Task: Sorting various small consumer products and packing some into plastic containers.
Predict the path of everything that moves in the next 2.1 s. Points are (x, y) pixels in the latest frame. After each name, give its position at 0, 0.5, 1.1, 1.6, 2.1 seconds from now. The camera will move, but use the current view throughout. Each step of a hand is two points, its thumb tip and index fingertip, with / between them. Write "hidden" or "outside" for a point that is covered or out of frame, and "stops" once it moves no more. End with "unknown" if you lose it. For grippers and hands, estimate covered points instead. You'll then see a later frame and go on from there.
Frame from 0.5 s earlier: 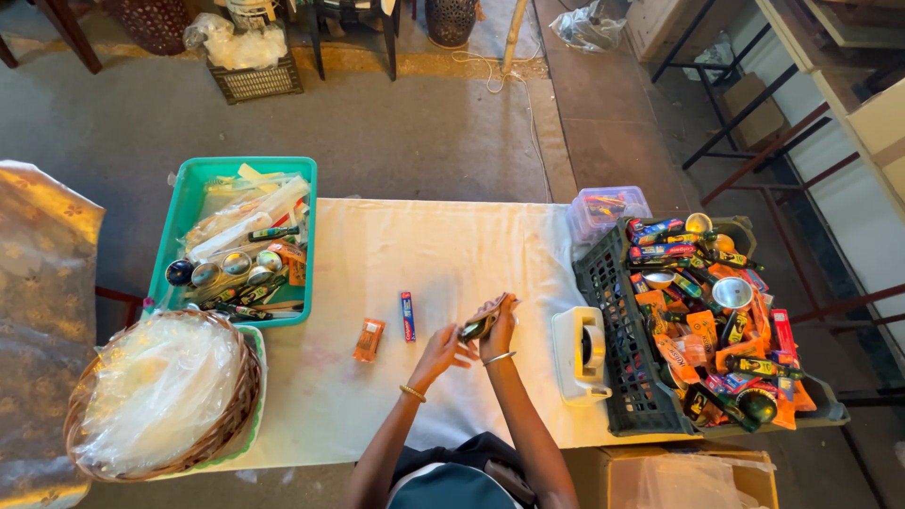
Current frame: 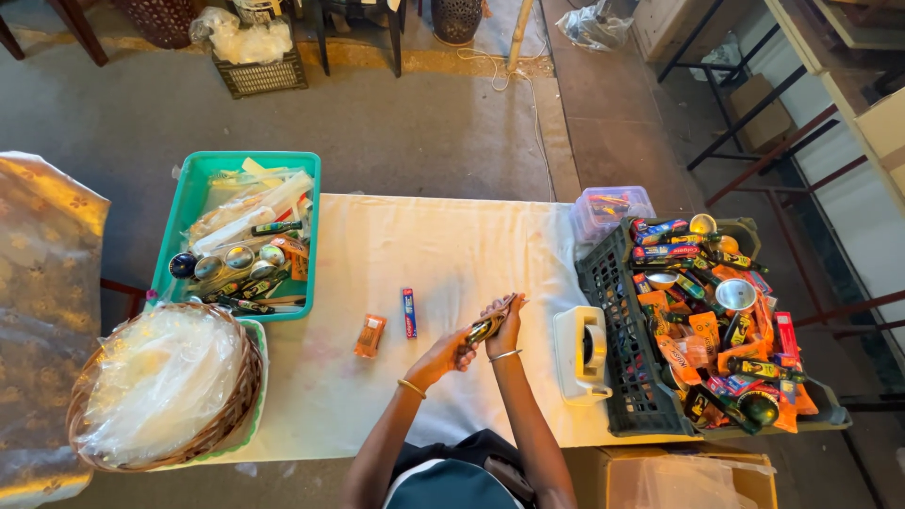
small dark bottle with yellow label: (484, 328) (467, 322) (468, 306) (437, 329) (430, 332)
left hand: (467, 327)/(472, 347) (470, 334)/(465, 344) (461, 330)/(461, 357) (432, 318)/(433, 307) (424, 317)/(420, 319)
right hand: (523, 295)/(507, 299) (489, 296)/(477, 305) (478, 294)/(467, 300) (428, 341)/(433, 345) (425, 345)/(436, 334)

